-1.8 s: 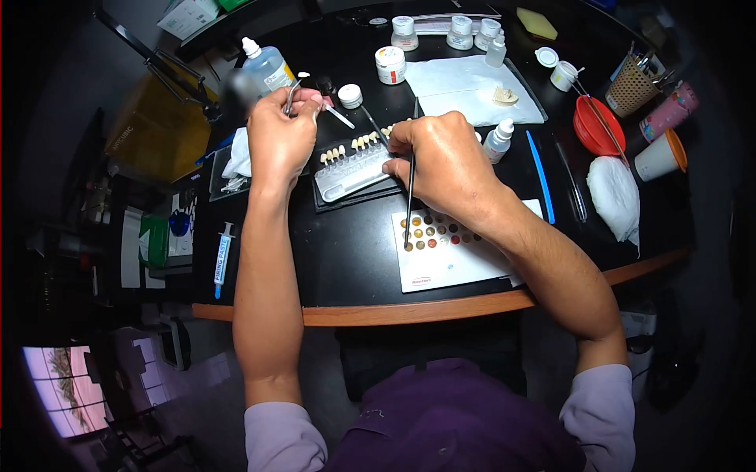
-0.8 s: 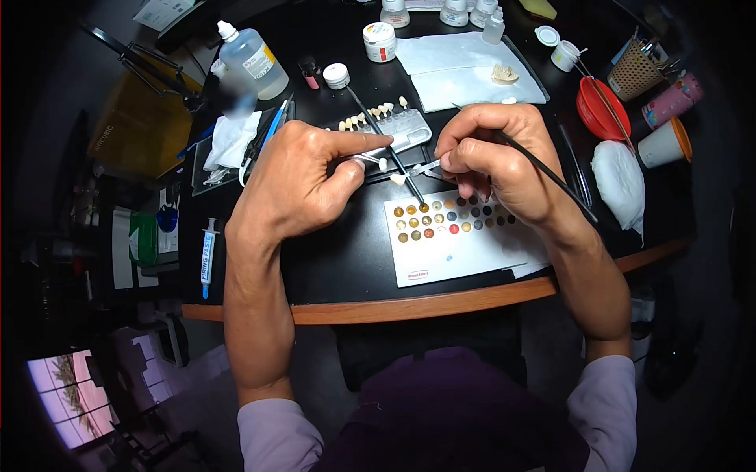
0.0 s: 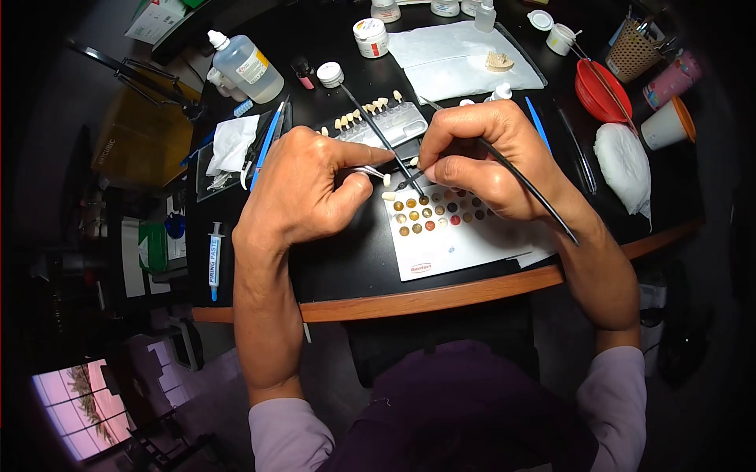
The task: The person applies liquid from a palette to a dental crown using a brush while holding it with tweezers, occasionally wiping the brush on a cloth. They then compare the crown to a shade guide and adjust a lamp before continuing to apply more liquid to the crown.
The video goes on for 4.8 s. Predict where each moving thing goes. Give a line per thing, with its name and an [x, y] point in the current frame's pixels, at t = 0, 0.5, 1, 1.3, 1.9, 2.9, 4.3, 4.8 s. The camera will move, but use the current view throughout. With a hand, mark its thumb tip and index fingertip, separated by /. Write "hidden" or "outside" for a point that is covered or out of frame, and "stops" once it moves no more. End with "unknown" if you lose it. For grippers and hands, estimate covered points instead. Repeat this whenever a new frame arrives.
metal tweezers: [364, 170] [360, 168] [327, 149] [333, 149] [347, 136] [352, 142] [359, 143] [358, 145]
white dental crown: [386, 179] [381, 178] [346, 154] [355, 155] [369, 138] [371, 145] [378, 148] [378, 151]
thin black-handled brush: [506, 166] [504, 166] [469, 191] [467, 196] [480, 187] [478, 188] [492, 185] [483, 186]
shade tab with metal stem: [405, 185] [403, 185] [384, 187] [425, 164] [395, 165] [391, 165] [399, 173] [421, 167]
left hand: [348, 186]/[378, 152] [343, 183]/[373, 153] [314, 165]/[342, 138] [319, 164]/[345, 137] [337, 145]/[358, 116] [342, 152]/[359, 127] [345, 155]/[368, 125] [342, 156]/[366, 127]
right hand: [444, 170]/[433, 175] [442, 175]/[435, 176] [420, 175]/[416, 162] [444, 170]/[443, 161] [410, 181]/[412, 171] [410, 175]/[408, 171] [417, 185]/[417, 178] [440, 171]/[439, 164]

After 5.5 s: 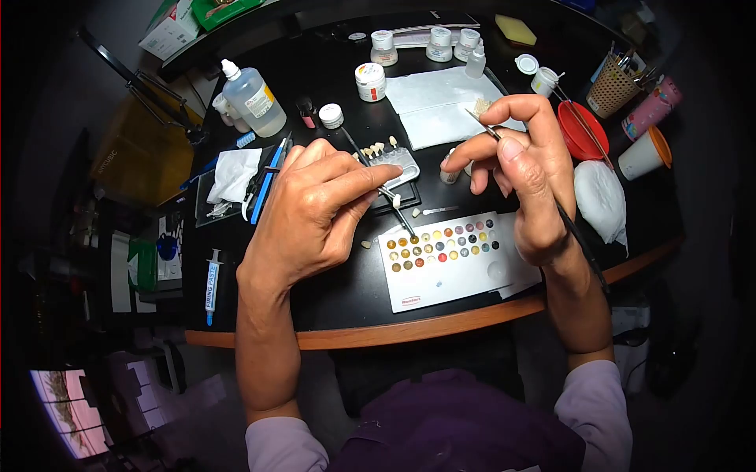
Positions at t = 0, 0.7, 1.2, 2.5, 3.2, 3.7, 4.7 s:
metal tweezers: [383, 191] [394, 222] [396, 227] [397, 228] [397, 228] [396, 225] [387, 220]
white dental crown: [396, 201] [406, 236] [407, 241] [407, 243] [408, 244] [407, 239] [401, 234]
thin black-handled brush: [548, 196] [522, 259] [518, 282] [517, 278] [518, 280] [507, 285] [535, 255]
left hand: [361, 197]/[392, 172] [370, 235]/[404, 196] [374, 237]/[402, 206] [376, 234]/[401, 209] [374, 237]/[399, 209] [374, 231]/[397, 207] [365, 231]/[393, 195]
right hand: [507, 139]/[476, 128] [465, 249]/[474, 251] [459, 259]/[466, 263] [452, 259]/[473, 260] [457, 259]/[472, 262] [446, 269]/[445, 270] [471, 244]/[477, 243]

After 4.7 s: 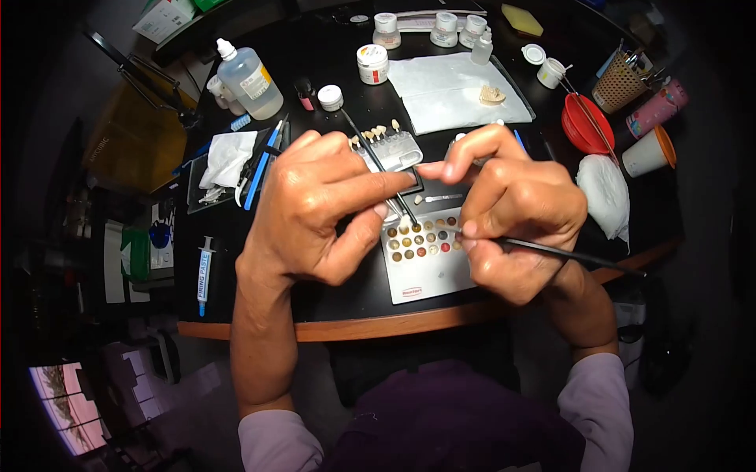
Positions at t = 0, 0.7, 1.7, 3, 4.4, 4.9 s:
metal tweezers: [391, 206] [374, 189] [375, 189] [376, 191] [407, 220] [407, 220]
white dental crown: [405, 222] [390, 202] [392, 202] [392, 203] [418, 235] [417, 235]
thin black-handled brush: [548, 249] [484, 243] [480, 245] [478, 244] [519, 282] [518, 282]
left hand: [367, 218]/[397, 180] [347, 201]/[376, 161] [346, 200]/[375, 162] [348, 201]/[376, 162] [383, 224]/[410, 200] [377, 232]/[406, 197]
right hand: [481, 235]/[489, 235] [432, 243]/[427, 231] [429, 244]/[423, 231] [429, 243]/[423, 230] [456, 256]/[472, 258] [457, 258]/[470, 258]

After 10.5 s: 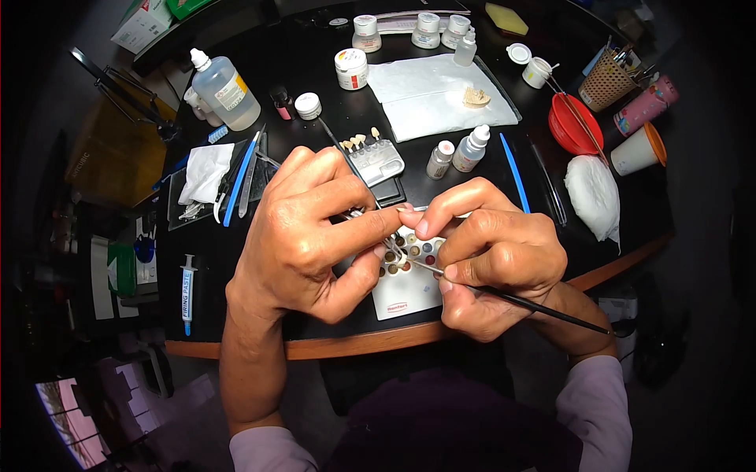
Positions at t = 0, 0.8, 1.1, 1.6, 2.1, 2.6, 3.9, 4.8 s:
white dental crown: [402, 261] [404, 260] [404, 259] [404, 260] [403, 262] [401, 265] [401, 262] [413, 240]
thin black-handled brush: [514, 300] [515, 301] [514, 300] [509, 300] [511, 301] [513, 299] [515, 294] [535, 277]
left hand: [357, 258]/[391, 218] [364, 256]/[396, 226] [363, 257]/[399, 227] [358, 257]/[394, 224] [356, 260]/[391, 223] [358, 259]/[391, 223] [364, 263]/[395, 222] [375, 237]/[397, 214]
right hand: [448, 274]/[462, 277] [449, 275]/[463, 279] [446, 274]/[463, 278] [445, 276]/[458, 279] [449, 275]/[462, 279] [449, 275]/[460, 278] [451, 275]/[469, 280] [465, 257]/[484, 263]

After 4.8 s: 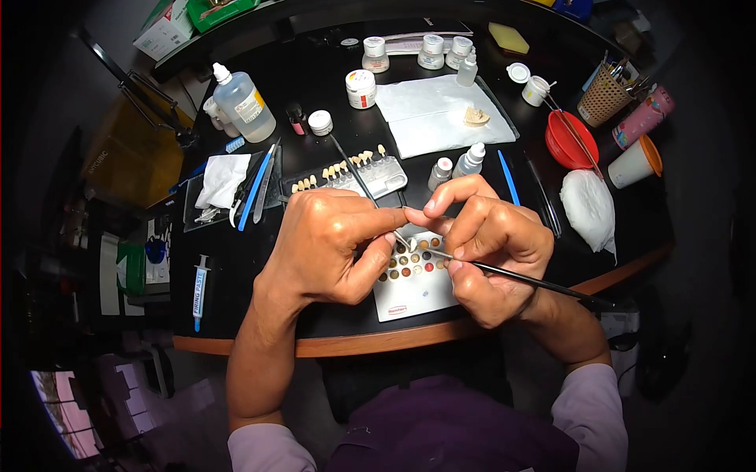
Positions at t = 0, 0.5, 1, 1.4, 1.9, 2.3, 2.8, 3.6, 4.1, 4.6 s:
thin black-handled brush: [520, 277] [506, 287] [503, 287] [501, 289] [498, 293] [498, 294] [497, 295] [502, 307] stops
left hand: [378, 242]/[398, 222] [372, 247]/[402, 218] [371, 249]/[397, 221] [372, 251]/[396, 221] [372, 251]/[400, 221] [371, 251]/[400, 222] [372, 249]/[397, 223] [376, 242]/[411, 214] [377, 250]/[410, 215] [381, 247]/[412, 222]
right hand: [456, 259]/[473, 264] [448, 268]/[462, 266] [449, 269]/[461, 268] [451, 272]/[463, 271] [444, 270]/[460, 273] [443, 274]/[460, 277] [444, 274]/[460, 276] [444, 279]/[465, 283] [450, 280]/[465, 288] [450, 283]/[460, 289]

